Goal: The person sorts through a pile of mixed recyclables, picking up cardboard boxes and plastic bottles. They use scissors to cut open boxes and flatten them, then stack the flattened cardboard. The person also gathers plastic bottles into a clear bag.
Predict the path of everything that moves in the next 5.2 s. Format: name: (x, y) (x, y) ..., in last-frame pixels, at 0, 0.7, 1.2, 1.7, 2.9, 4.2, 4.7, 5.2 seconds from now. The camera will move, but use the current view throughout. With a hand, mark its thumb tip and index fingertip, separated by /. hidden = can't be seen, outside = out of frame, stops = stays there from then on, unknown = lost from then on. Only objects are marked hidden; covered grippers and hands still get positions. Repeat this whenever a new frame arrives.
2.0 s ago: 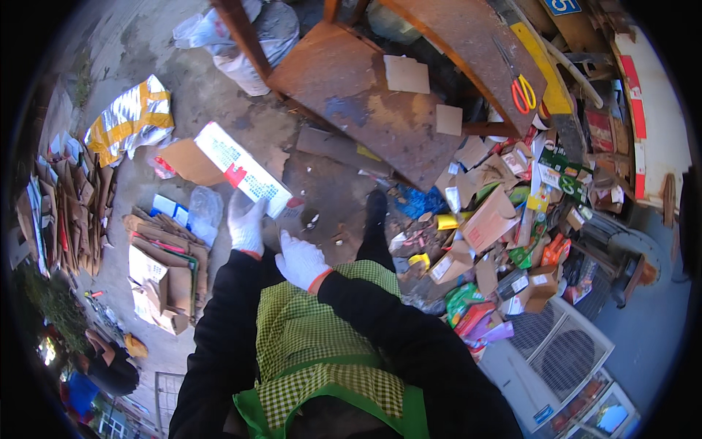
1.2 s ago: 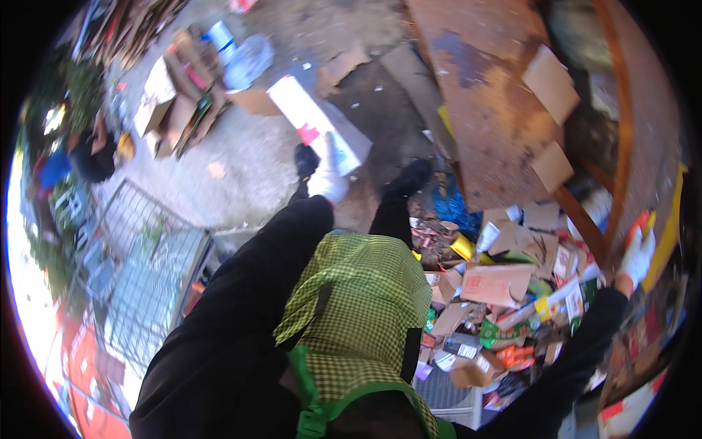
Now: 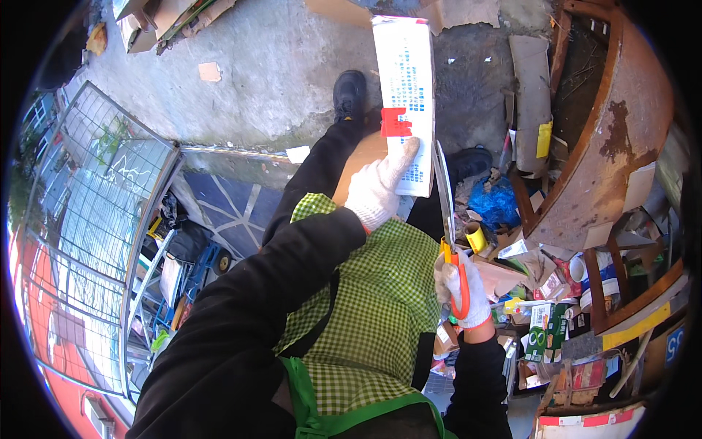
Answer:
scissors with orange and yellow handles: (449, 236) (480, 175) (492, 186) (444, 212) (579, 205) (579, 205) (579, 205) hidden
white printed cardboard box with brown inside: (403, 104) (392, 110) (403, 103) (396, 132) (398, 82) (363, 120) hidden hidden
left hand: (401, 182)/(416, 143) (389, 186)/(411, 155) (405, 166)/(418, 130) (385, 119)/(382, 110) (345, 116)/(342, 109) (235, 123)/(165, 62) (97, 133)/(93, 120) (64, 220)/(56, 200)
right hand: (442, 263)/(439, 265) (463, 193)/(476, 204) (479, 204)/(517, 195) (434, 236)/(472, 232) (552, 190)/(572, 186) (524, 402)/(528, 400) unknown

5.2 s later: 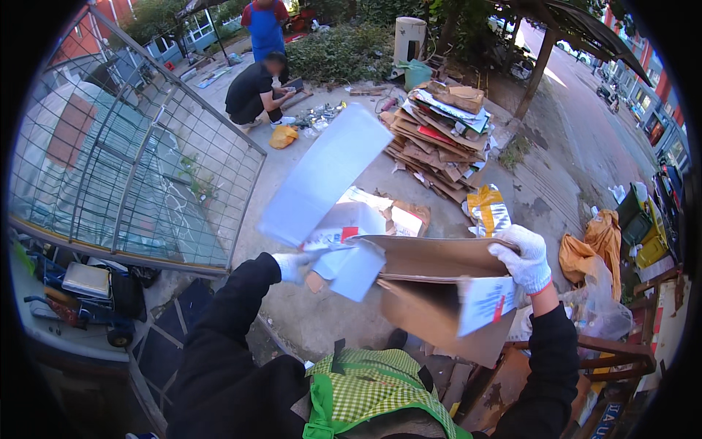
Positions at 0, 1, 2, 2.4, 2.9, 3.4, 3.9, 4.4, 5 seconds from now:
white printed cardboard box with brown inside: (400, 258) (388, 159) (349, 146) (351, 142) (341, 146) (377, 215) (459, 237) (530, 224) (468, 179)
white cardboard piece with blue print and red tape: hidden (452, 215) (504, 254) (455, 255) stops
left hand: (313, 267)/(319, 252) (332, 146)/(338, 139) (300, 121)/(301, 115) (301, 116)/(301, 117) (299, 175)/(306, 170) (364, 251)/(371, 254) (443, 264)/(452, 289) (454, 261)/(465, 303) (408, 188)/(415, 191)
right hand: (491, 251)/(495, 244) (461, 186)/(463, 164) (500, 223)/(501, 227) (380, 204)/(378, 196) (365, 197)/(368, 184) (437, 237)/(416, 236) (496, 297)/(495, 293) (581, 258)/(570, 264) (559, 189)/(551, 180)

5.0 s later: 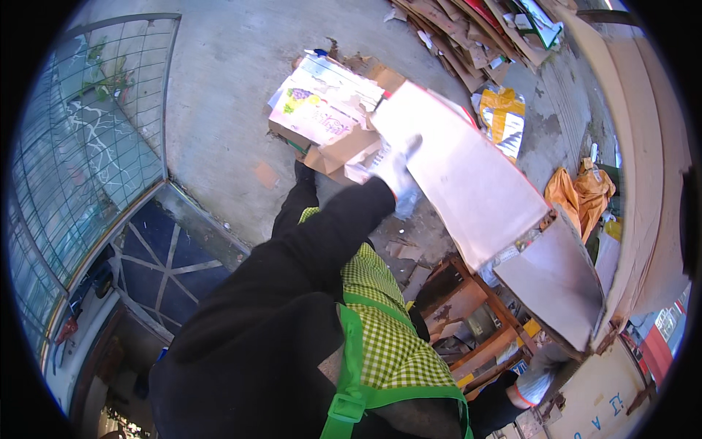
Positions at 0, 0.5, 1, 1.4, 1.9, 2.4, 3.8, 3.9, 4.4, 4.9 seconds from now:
white printed cardboard box with brown inside: (526, 219) (370, 117) (381, 119) (392, 127) (361, 132) (363, 116) (358, 118) (362, 118) (377, 119) (377, 119)
white cardboard piece with blue print and red tape: (443, 159) (443, 159) (443, 159) (443, 159) (443, 159) (443, 159) (443, 159) (443, 159) (438, 158) (459, 163)
left hand: (418, 138)/(426, 133) (301, 117)/(303, 116) (316, 140)/(310, 143) (350, 114)/(340, 94) (349, 138)/(349, 116) (352, 133)/(356, 114) (298, 142)/(307, 145) (299, 144)/(303, 149) (263, 164)/(266, 157) (384, 179)/(370, 162)
right hand: (580, 355)/(587, 337) (438, 179)/(440, 172) (418, 191)/(424, 181) (398, 189)/(396, 173) (401, 175)/(404, 175) (350, 163)/(359, 142) (343, 143)/(341, 129) (344, 145)/(342, 130) (436, 179)/(442, 187) (461, 189)/(465, 192)

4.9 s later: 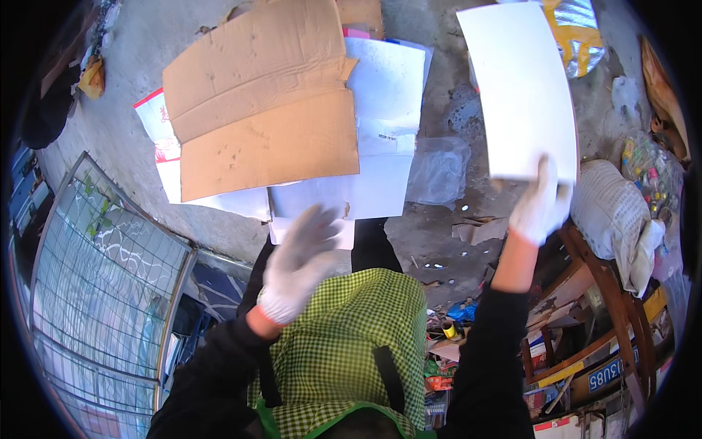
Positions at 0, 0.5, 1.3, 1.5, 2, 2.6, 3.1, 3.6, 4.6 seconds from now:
white cardboard piece with blue print and red tape: (524, 93) (430, 243) (209, 216) (252, 118) (251, 129) (266, 125) (253, 153) (267, 147) (255, 139)
left hand: (339, 252)/(317, 202) (417, 301)/(402, 191) (171, 280)/(210, 232) (160, 226)/(176, 204) (181, 172)/(191, 165) (215, 148)/(196, 131) (213, 169)/(189, 152) (254, 155)/(264, 121) (262, 124)/(257, 75)
right hand: (546, 159)/(556, 154) (375, 359)/(430, 311) (314, 259)/(308, 220) (366, 239)/(395, 195) (274, 186)/(255, 167) (354, 124)/(399, 82) (338, 158)/(397, 131) (429, 182)/(444, 183) (363, 237)/(369, 235)

